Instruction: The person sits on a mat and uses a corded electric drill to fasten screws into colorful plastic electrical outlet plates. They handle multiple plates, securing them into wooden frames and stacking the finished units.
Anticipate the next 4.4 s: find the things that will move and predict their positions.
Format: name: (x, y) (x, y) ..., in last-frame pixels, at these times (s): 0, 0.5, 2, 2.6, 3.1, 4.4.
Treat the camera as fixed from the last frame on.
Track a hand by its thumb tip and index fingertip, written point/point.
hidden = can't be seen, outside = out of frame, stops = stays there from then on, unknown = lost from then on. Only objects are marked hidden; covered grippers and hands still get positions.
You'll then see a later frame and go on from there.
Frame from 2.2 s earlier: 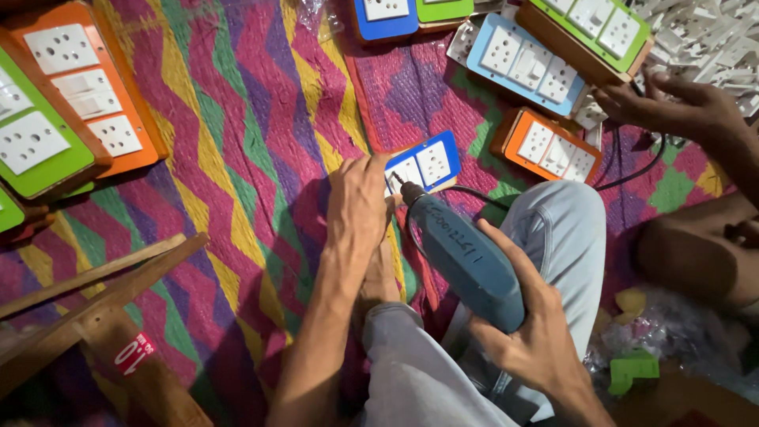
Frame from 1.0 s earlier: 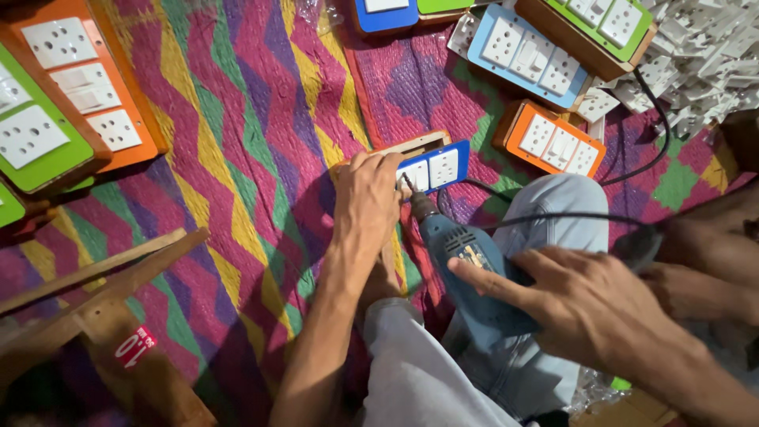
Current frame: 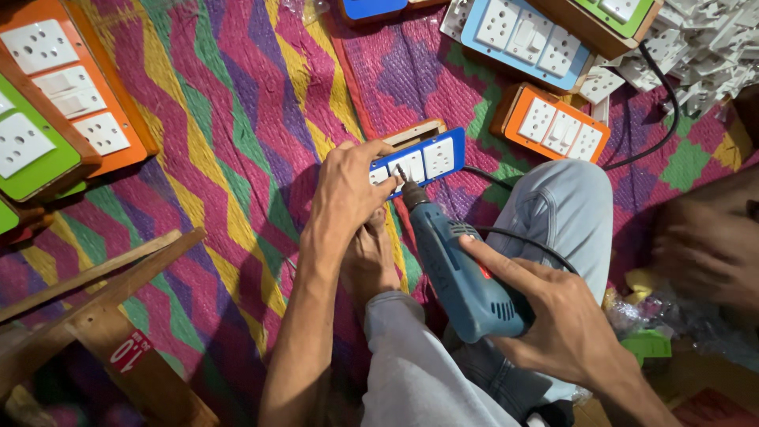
teal corded electric drill: (465, 270) (450, 278) (429, 281) (426, 280) (513, 302) (471, 302)
blue outlet plate with white sockets: (410, 167) (404, 169) (404, 172) (404, 172) (405, 191) (406, 177)
left hand: (393, 178)/(388, 147) (370, 190)/(358, 162) (369, 187)/(359, 164) (366, 184)/(358, 164) (379, 215)/(366, 202) (372, 199)/(362, 179)
right hand: (497, 337)/(465, 230) (483, 343)/(463, 245) (485, 340)/(417, 232) (447, 342)/(432, 231) (517, 368)/(527, 268) (488, 362)/(489, 265)

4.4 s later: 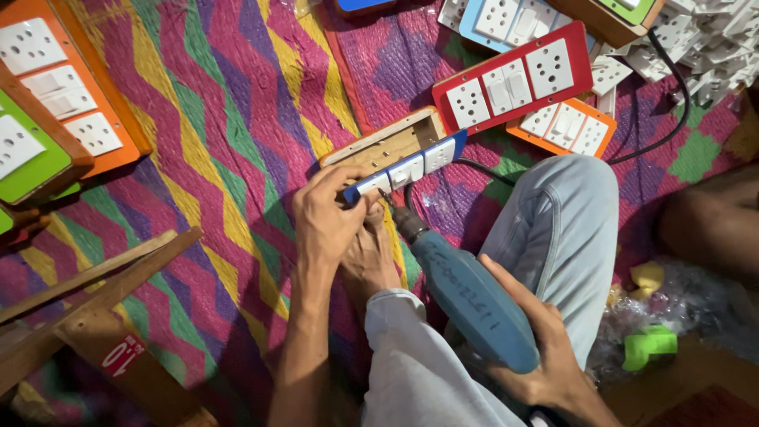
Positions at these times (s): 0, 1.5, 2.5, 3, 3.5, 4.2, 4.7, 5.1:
teal corded electric drill: (471, 297) (441, 291) (408, 297) (389, 300) (378, 291) (506, 307) (540, 322) (504, 265)
blue outlet plate with white sockets: (406, 171) (407, 171) (409, 165) (409, 162) (411, 157) (413, 191) (369, 249) (402, 134)
left hand: (371, 193)/(361, 174) (372, 189)/(360, 170) (381, 186)/(365, 171) (382, 184)/(367, 166) (388, 181)/(369, 166) (385, 227)/(372, 196) (379, 208)/(376, 194) (386, 122)/(389, 88)
right hand: (489, 356)/(490, 260) (476, 349)/(444, 240) (433, 366)/(409, 247) (398, 372)/(402, 252) (403, 367)/(401, 239) (507, 361)/(516, 253) (508, 342)/(530, 243) (505, 341)/(525, 234)

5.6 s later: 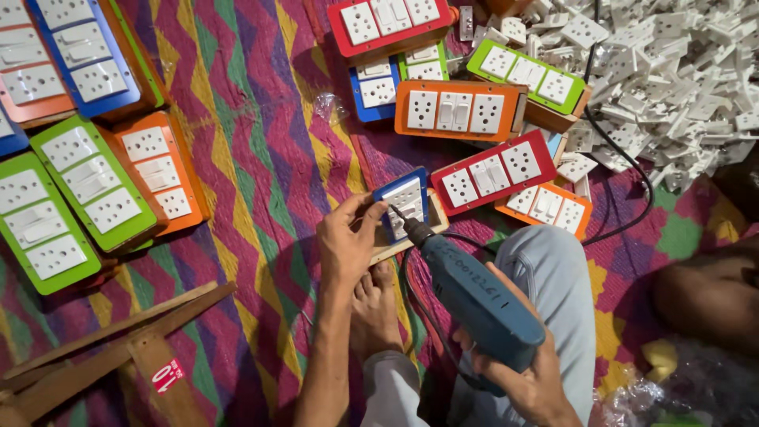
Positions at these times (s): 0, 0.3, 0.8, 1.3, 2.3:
teal corded electric drill: (477, 301) (470, 304) (469, 300) (454, 309) (453, 317)
left hand: (382, 203)/(376, 197) (382, 202)/(375, 197) (379, 205)/(374, 199) (379, 209)/(374, 199) (385, 214)/(378, 214)
right hand: (482, 362)/(490, 273) (479, 364)/(486, 274) (476, 361)/(484, 277) (465, 369)/(470, 278) (464, 373)/(469, 287)

